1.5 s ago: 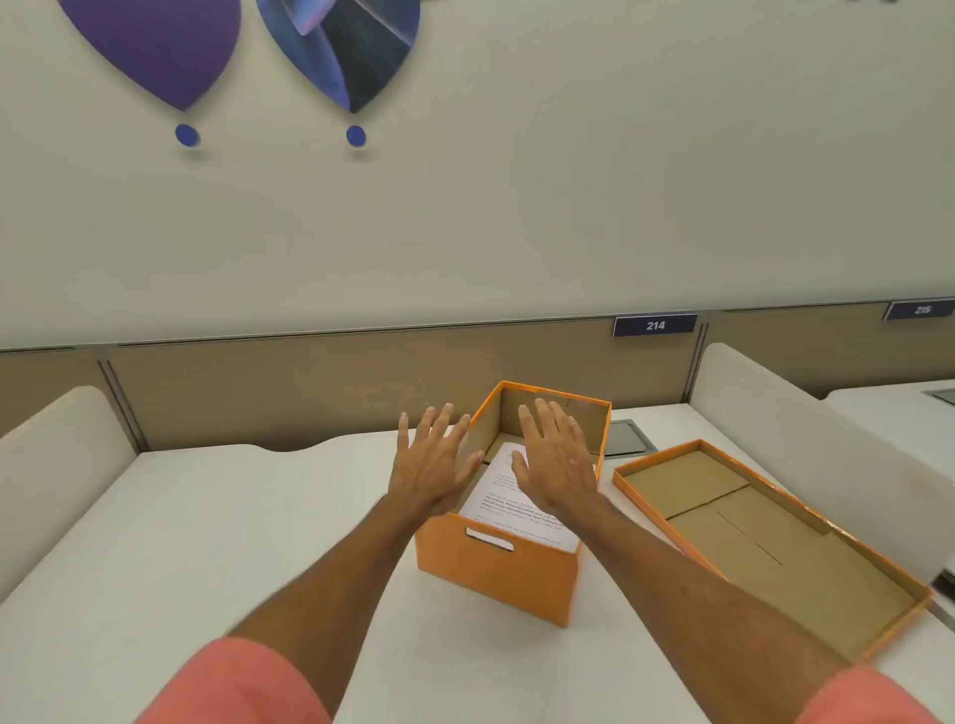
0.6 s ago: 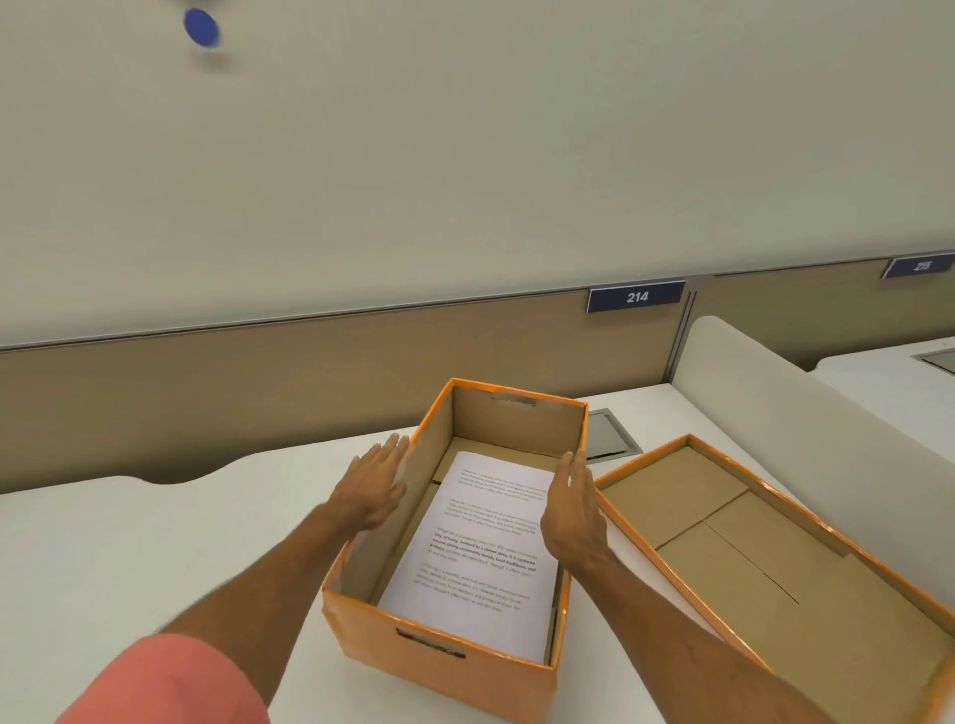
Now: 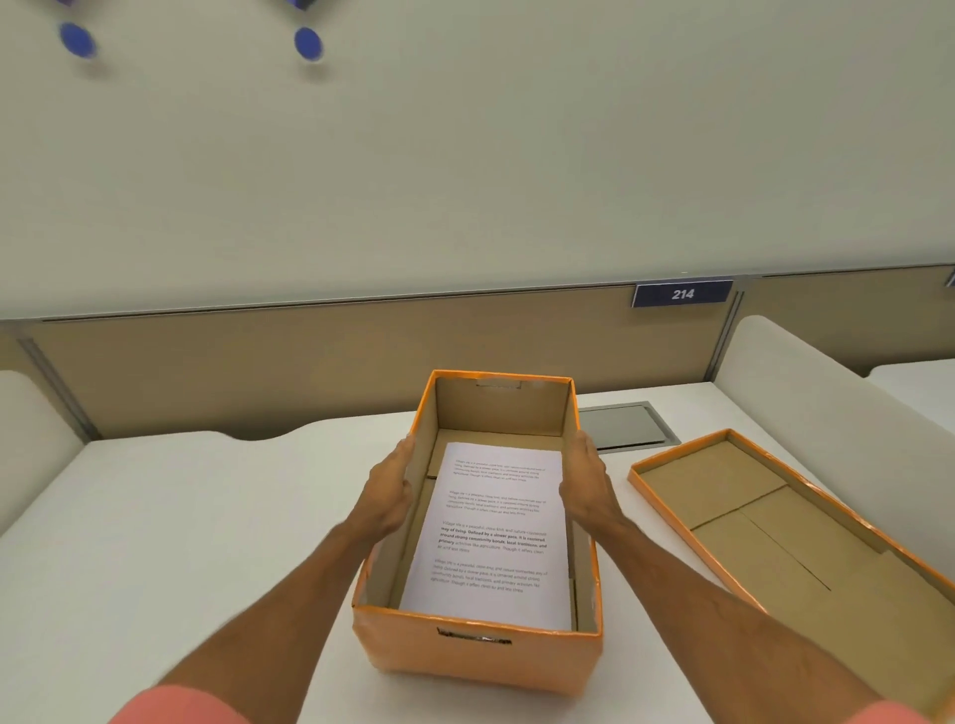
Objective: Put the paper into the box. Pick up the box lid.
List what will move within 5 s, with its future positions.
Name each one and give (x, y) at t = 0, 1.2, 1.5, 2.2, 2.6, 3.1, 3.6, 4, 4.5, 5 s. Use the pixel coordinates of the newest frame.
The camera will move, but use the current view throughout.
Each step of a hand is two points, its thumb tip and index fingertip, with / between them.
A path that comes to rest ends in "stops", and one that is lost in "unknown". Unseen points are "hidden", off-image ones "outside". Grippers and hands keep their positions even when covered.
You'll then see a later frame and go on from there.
orange cardboard box: (486, 530) (470, 677) (463, 636) stops
orange box lid: (798, 555) (798, 555) (798, 555) (798, 555) (798, 555) (805, 571) (763, 536) (663, 481) (565, 470) (515, 428)
left hand: (395, 478)/(408, 434) (375, 641)/(348, 585) (389, 612)/(365, 581) (684, 503)/(643, 460) (753, 551)/(705, 512) (723, 570)/(683, 525) (679, 499)/(666, 458) (569, 440)/(562, 400) (456, 393)/(425, 399) (417, 383)/(432, 379)
right hand: (566, 480)/(575, 438) (546, 584)/(541, 534) (538, 571)/(556, 519) (700, 514)/(712, 472) (792, 536)/(803, 495) (839, 535)/(856, 506) (814, 513)/(814, 499) (677, 456)/(685, 429) (463, 396)/(440, 439) (470, 306)/(482, 334)

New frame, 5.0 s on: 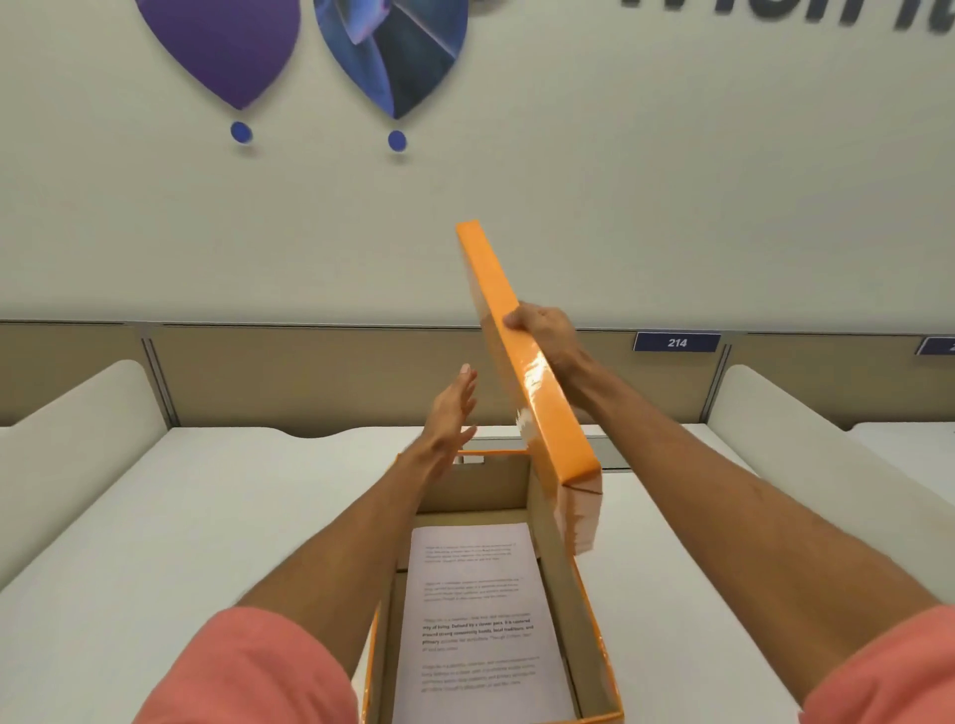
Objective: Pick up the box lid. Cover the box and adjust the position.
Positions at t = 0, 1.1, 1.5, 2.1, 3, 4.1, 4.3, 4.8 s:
orange cardboard box: (485, 605) (485, 605) (485, 605) (485, 605) (485, 605) (485, 605) (485, 605) outside
orange box lid: (533, 388) (477, 523) (482, 556) (482, 569) (485, 583) stops
left hand: (466, 370)/(472, 375) (405, 481)/(384, 491) (412, 513)/(391, 518) (411, 525)/(380, 529) (412, 544)/(382, 536) (446, 514)/(418, 482) (451, 545)/(415, 509) (452, 572)/(409, 525)
right hand: (508, 316)/(515, 331) (543, 469)/(536, 460) (551, 512)/(544, 503) (552, 520)/(549, 513) (550, 534)/(568, 517) (503, 514)/(535, 478) (514, 545)/(543, 506) (518, 562)/(549, 523)

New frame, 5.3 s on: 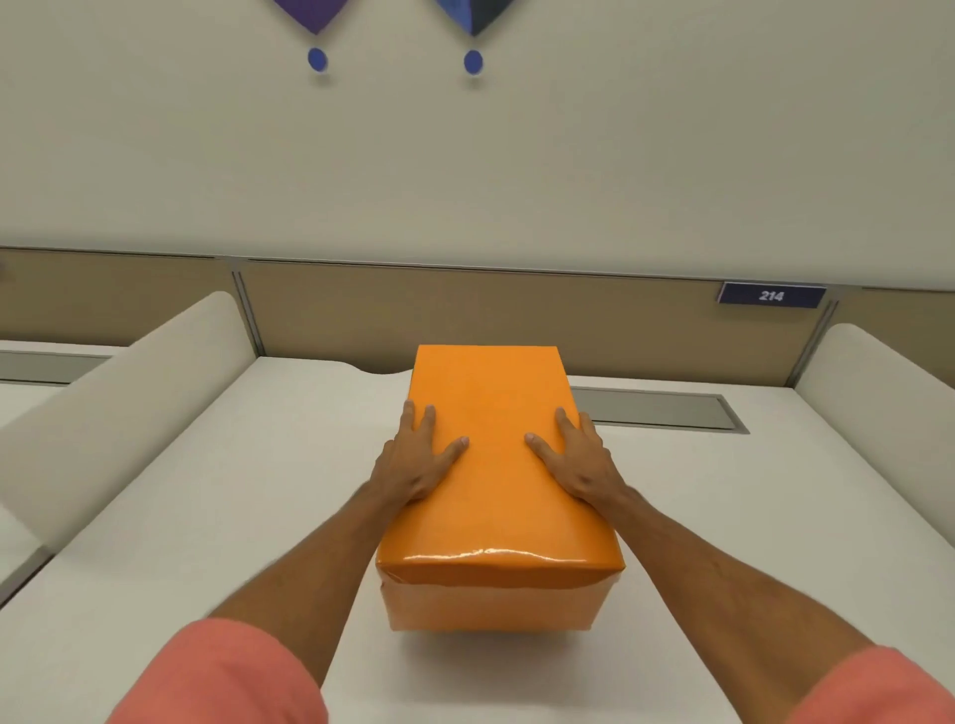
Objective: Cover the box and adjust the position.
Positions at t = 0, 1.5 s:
orange cardboard box: (495, 605) (229, 463)
orange box lid: (494, 452) (262, 377)
left hand: (466, 439)/(426, 403) (237, 362)/(229, 342)
right hand: (528, 435)/(562, 406) (283, 358)/(323, 345)

